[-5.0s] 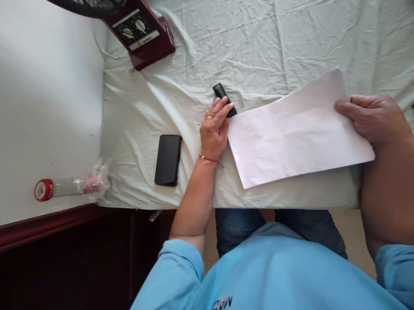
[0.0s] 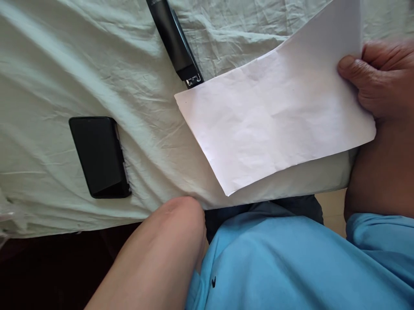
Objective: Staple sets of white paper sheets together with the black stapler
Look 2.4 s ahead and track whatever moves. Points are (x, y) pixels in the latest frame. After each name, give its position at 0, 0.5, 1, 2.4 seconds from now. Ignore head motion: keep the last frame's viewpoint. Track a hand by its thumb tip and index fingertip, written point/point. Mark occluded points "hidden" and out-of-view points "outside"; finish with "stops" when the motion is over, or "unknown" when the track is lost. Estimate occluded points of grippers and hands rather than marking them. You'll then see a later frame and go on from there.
stack of white paper sheets: (278, 116) (279, 119) (284, 111) (293, 68)
right hand: (337, 66)/(336, 79) (340, 66)/(343, 88) (371, 55)/(341, 79) (377, 35)/(358, 31)

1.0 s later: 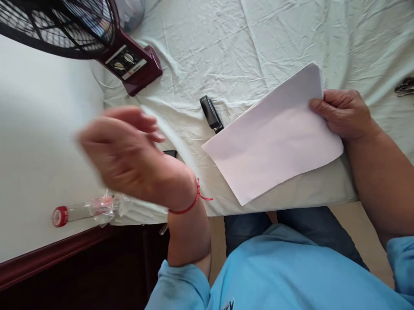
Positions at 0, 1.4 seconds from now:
stack of white paper sheets: (275, 138) (270, 115)
left hand: (90, 119)/(137, 124) (212, 141)/(207, 159)
right hand: (310, 105)/(312, 113) (317, 92)/(315, 87)

